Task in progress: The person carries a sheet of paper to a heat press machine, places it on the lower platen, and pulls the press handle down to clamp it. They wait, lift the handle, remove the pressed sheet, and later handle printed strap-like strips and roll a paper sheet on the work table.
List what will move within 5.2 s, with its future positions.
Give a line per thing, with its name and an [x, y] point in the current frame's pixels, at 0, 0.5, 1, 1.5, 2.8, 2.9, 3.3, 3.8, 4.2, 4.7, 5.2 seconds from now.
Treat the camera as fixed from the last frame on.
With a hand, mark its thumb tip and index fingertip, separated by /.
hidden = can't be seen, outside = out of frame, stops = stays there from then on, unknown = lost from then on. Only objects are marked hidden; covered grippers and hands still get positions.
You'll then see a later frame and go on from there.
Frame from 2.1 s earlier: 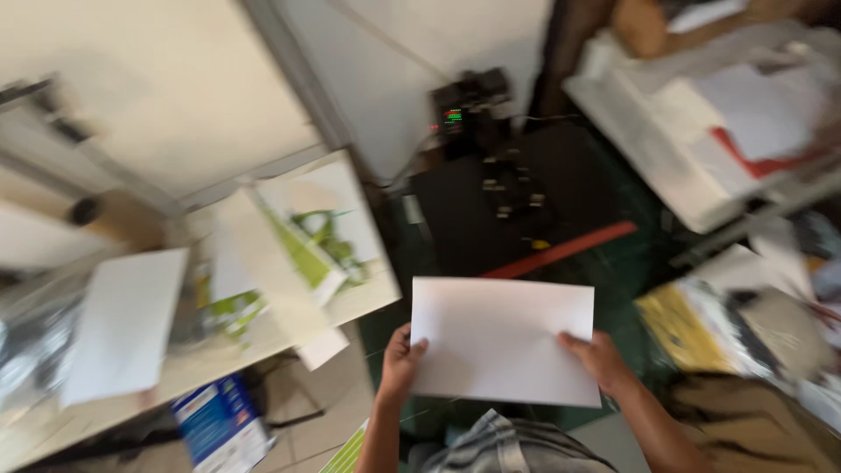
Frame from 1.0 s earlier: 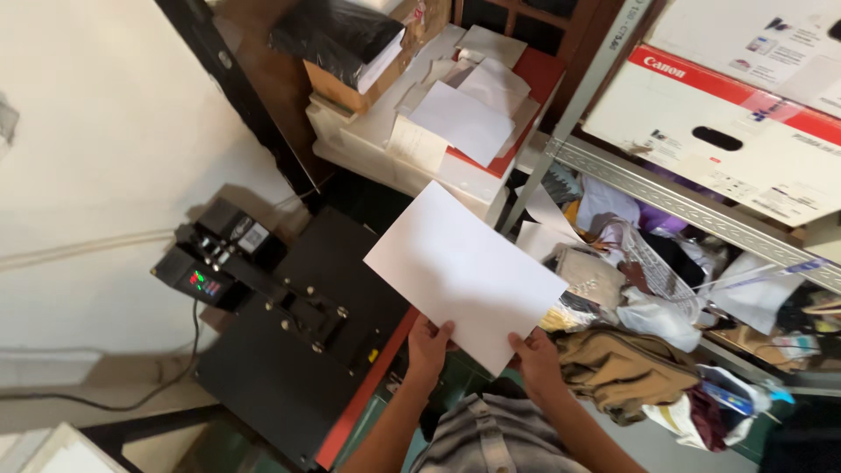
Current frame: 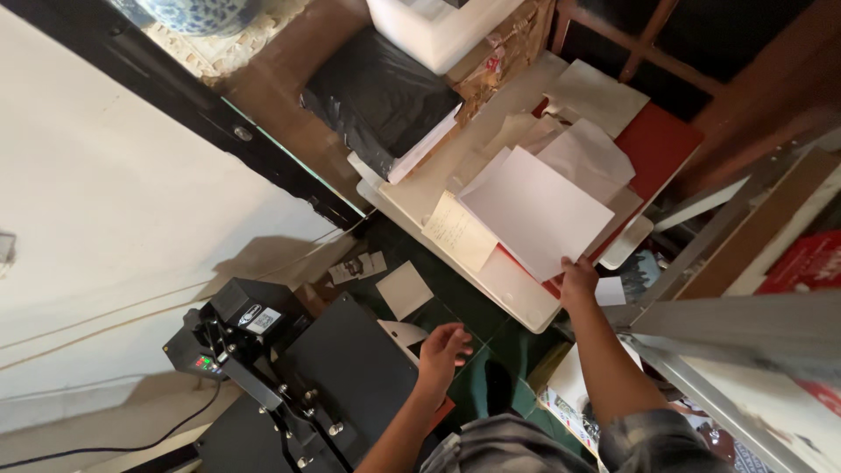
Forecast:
white paper sheet: [536, 213] [526, 214] [526, 228] stops
left hand: [459, 332]/[461, 327] [415, 364]/[423, 362] [381, 415]/[387, 408] outside outside outside outside outside outside outside outside
right hand: [562, 255]/[564, 248] [547, 243]/[551, 241] [470, 315]/[484, 300] outside/[406, 463] outside outside outside outside outside outside outside

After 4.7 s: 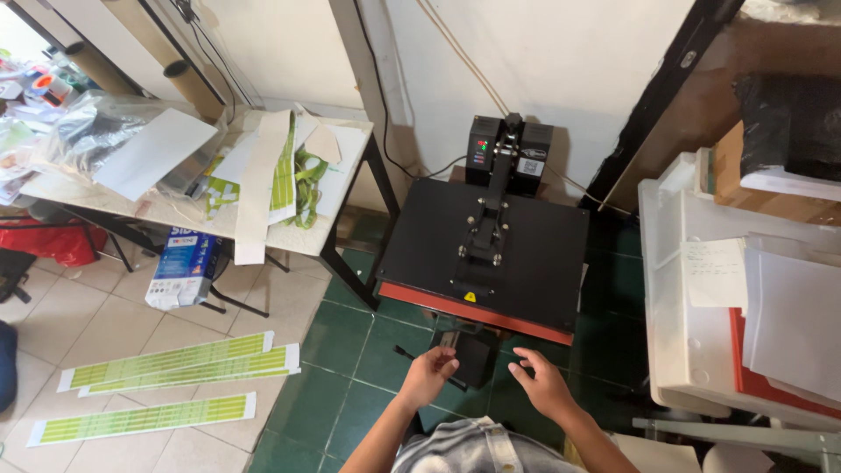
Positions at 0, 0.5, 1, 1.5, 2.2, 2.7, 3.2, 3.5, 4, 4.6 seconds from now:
left hand: [456, 364]/[452, 354] [399, 351]/[400, 343] [383, 348]/[385, 341] [368, 352]/[374, 343] [374, 337]/[376, 331] [447, 289]/[444, 287] [476, 275]/[478, 252] [480, 276]/[477, 279] [481, 276]/[476, 281] [485, 263]/[482, 268]
right hand: [512, 366]/[515, 350] [459, 368]/[468, 353] [434, 378]/[448, 366] [418, 395]/[435, 383] [434, 365]/[446, 358] [497, 303]/[504, 295] [496, 243]/[511, 244] [501, 226]/[485, 243] [500, 233]/[488, 250] [504, 213]/[490, 236]

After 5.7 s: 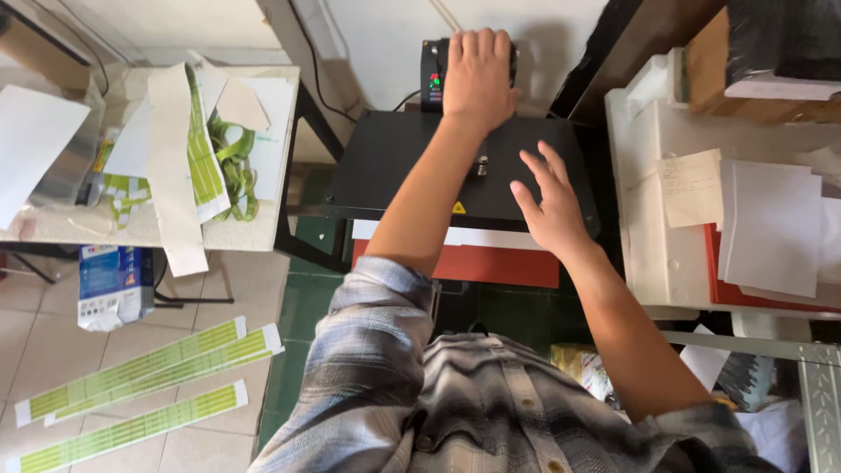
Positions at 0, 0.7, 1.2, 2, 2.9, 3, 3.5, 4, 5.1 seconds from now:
black heat press upper platen with handle: [467, 168] [444, 167] stops
red sliding lower platen: [467, 261] [467, 261] [447, 251] [435, 274] [436, 303] stops
long cream transfer paper strip: hidden hidden hidden [431, 257] [431, 257] [431, 257] [433, 265] [438, 262] [460, 263]
white backing paper: [368, 230] [368, 230] [368, 230] [368, 230] [368, 230] [368, 230] [379, 293] stops
white backing paper: [499, 239] [499, 239] [499, 239] [499, 239] [499, 239] [499, 239] [487, 310] [482, 311] [490, 326]
left hand: [516, 90]/[498, 33] [494, 257]/[495, 246] [444, 296]/[442, 282] [443, 363]/[437, 333] [383, 392]/[358, 366] [358, 367]/[331, 355] [324, 300]/[316, 306] [324, 290]/[313, 290] [520, 277]/[512, 268]
right hand: [516, 184]/[523, 153] [504, 271]/[506, 258] [505, 304]/[508, 287] [487, 375]/[495, 358] [507, 443]/[518, 433] [514, 420]/[518, 418] [539, 309]/[541, 319] [531, 320]/[539, 320] [542, 265]/[535, 267]

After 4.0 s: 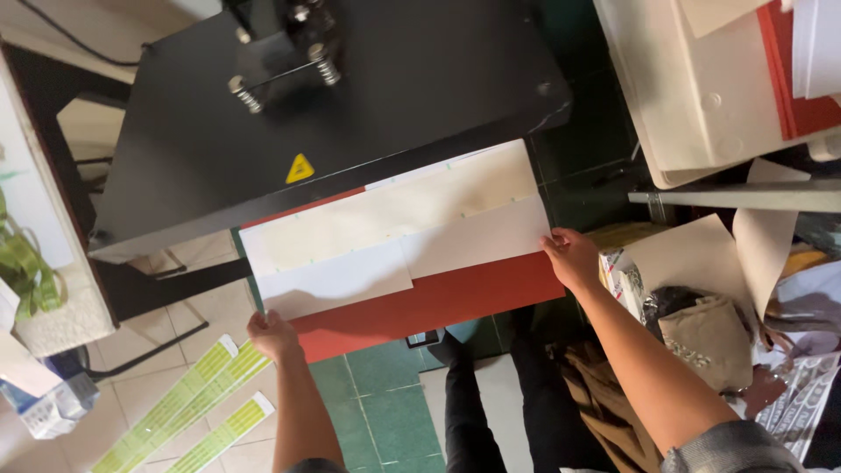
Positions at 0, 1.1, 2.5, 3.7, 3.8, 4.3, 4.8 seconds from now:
long cream transfer paper strip: [390, 210] [418, 202] [402, 210] [402, 221] [402, 222] [406, 222] [402, 212]
white backing paper: [476, 240] [494, 246] stops
left hand: [264, 302]/[253, 306] [508, 184]/[494, 176] [351, 247]/[338, 243] [259, 249]/[253, 255] [262, 245]/[253, 251] [257, 239]/[252, 248] [184, 287]/[182, 289]
right hand: [540, 237]/[551, 230] [533, 154]/[526, 160] [538, 177]/[542, 143] [522, 176]/[517, 186] [525, 176]/[517, 181] [557, 150]/[548, 150] [623, 134]/[605, 123]

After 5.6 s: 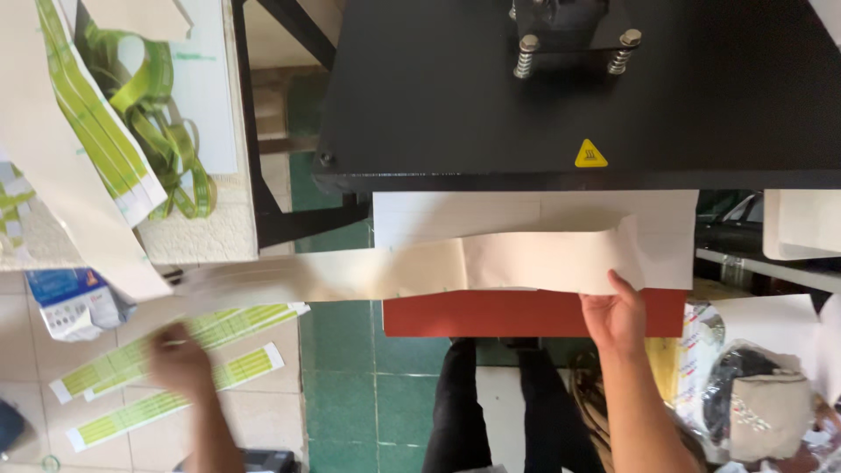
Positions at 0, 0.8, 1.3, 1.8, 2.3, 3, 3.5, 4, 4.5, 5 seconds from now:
long cream transfer paper strip: [420, 268] [533, 285] [528, 292] [531, 297] [540, 275] [532, 277] [532, 276] [528, 276] [536, 275] [536, 263]
white backing paper: [453, 217] [446, 229] [442, 234] [477, 247] [462, 229] stops
left hand: [170, 322]/[170, 325] [512, 190]/[515, 178] [516, 188]/[519, 177] [494, 198]/[489, 198] [522, 359]/[491, 321] [508, 317]/[489, 291] [483, 315]/[450, 293] [404, 314]/[380, 257] [401, 311]/[396, 252] [380, 299]/[383, 242]
right hand: [612, 273]/[611, 247] [593, 321]/[599, 313] [575, 336]/[578, 327] [576, 342]/[578, 332] [598, 307]/[594, 305] [592, 310]/[592, 309] [595, 309]/[595, 314] [610, 291]/[607, 281] [608, 293]/[618, 271] [659, 286]/[658, 287]

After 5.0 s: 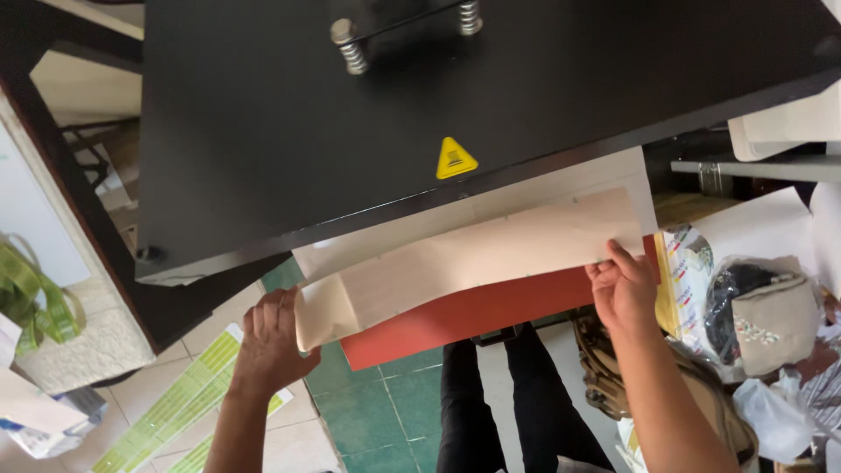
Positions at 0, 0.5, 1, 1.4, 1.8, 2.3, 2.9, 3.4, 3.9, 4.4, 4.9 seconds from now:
long cream transfer paper strip: [470, 258] [491, 246] [488, 243] [489, 243] [488, 243] [486, 243] [494, 238] [493, 241] [491, 239] [473, 245] [551, 228]
left hand: [314, 347]/[295, 286] [343, 324]/[326, 261] [352, 294]/[317, 246] [295, 233]/[291, 224] [287, 224]/[288, 218] [298, 230]/[289, 219] [373, 288]/[330, 252] [365, 302]/[329, 260] [369, 307]/[323, 256] [563, 164]/[559, 159] [598, 106]/[595, 103]
right hand: [613, 243]/[613, 244] [633, 225]/[638, 217] [629, 221]/[648, 215] [635, 224]/[633, 221] [627, 225]/[633, 222] [624, 224]/[633, 219] [624, 224]/[638, 207] [624, 222]/[637, 209] [624, 219]/[636, 204] [624, 220]/[636, 202] [628, 222]/[653, 203]

